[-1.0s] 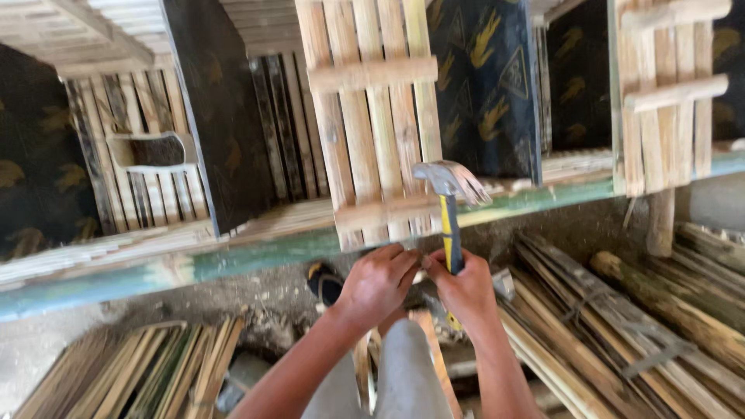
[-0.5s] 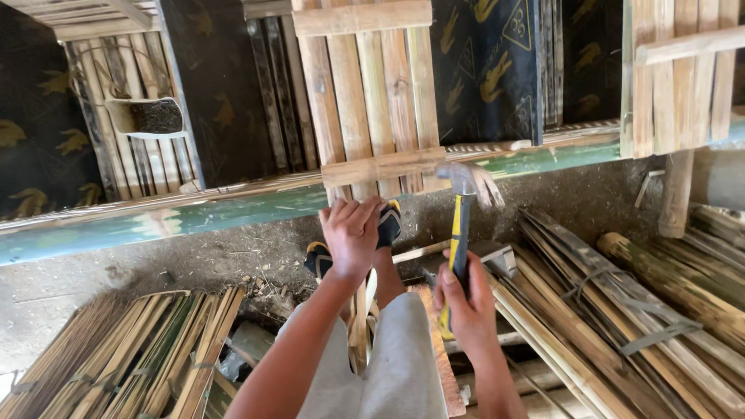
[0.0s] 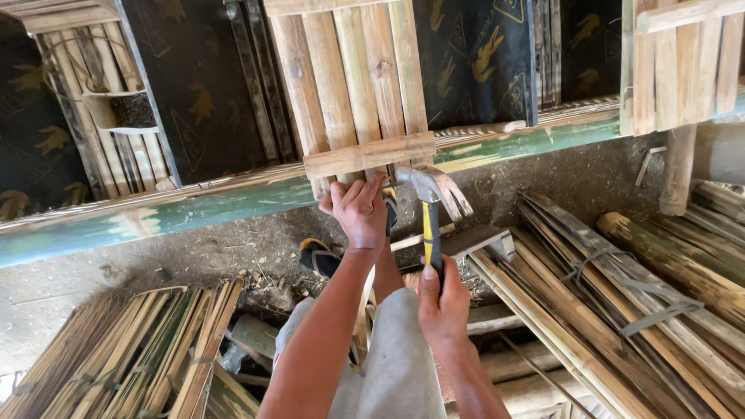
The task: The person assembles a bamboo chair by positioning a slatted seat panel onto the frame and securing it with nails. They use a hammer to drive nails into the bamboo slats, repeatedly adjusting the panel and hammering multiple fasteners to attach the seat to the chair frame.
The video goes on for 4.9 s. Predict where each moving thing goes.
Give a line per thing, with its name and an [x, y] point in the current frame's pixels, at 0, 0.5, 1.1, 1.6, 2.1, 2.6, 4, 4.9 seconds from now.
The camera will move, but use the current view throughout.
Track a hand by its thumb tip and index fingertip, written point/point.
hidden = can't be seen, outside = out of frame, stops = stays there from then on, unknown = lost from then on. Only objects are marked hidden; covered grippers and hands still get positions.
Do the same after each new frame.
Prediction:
claw hammer with yellow and black handle: [431, 227] [418, 214] [452, 242] [415, 223] [563, 135] [704, 21] [198, 3] [118, 76]
slatted bamboo panel with crossbars: [682, 29] [682, 29] [682, 29] [682, 29] [682, 29] outside [87, 88] [41, 62]
left hand: [375, 186]/[380, 175] [378, 185]/[381, 178] [374, 192]/[361, 180] [374, 191]/[363, 182] [493, 121]/[498, 120] outside/[582, 8] [150, 141]/[180, 182] outside
right hand: [428, 266]/[427, 259] [419, 260]/[425, 262] [434, 269]/[434, 261] [419, 263]/[420, 268] [530, 145]/[527, 144] [672, 43]/[689, 18] [171, 37]/[203, 38] [91, 87]/[114, 102]

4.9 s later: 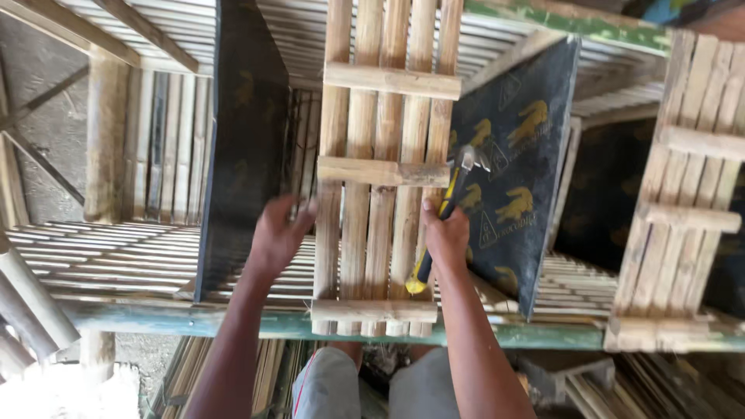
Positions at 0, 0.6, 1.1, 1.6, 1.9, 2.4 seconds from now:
claw hammer with yellow and black handle: [451, 198] [443, 299] [440, 287] [437, 277] stops
left hand: [314, 208]/[305, 211] [325, 331]/[310, 283] [317, 312]/[309, 283] [321, 306]/[310, 277] [319, 308]/[308, 280] [317, 305]/[307, 272]
right hand: [426, 198]/[430, 210] [423, 307]/[433, 307] [418, 300]/[429, 300] [417, 288]/[432, 285] [417, 288]/[431, 288] [416, 283]/[427, 273]

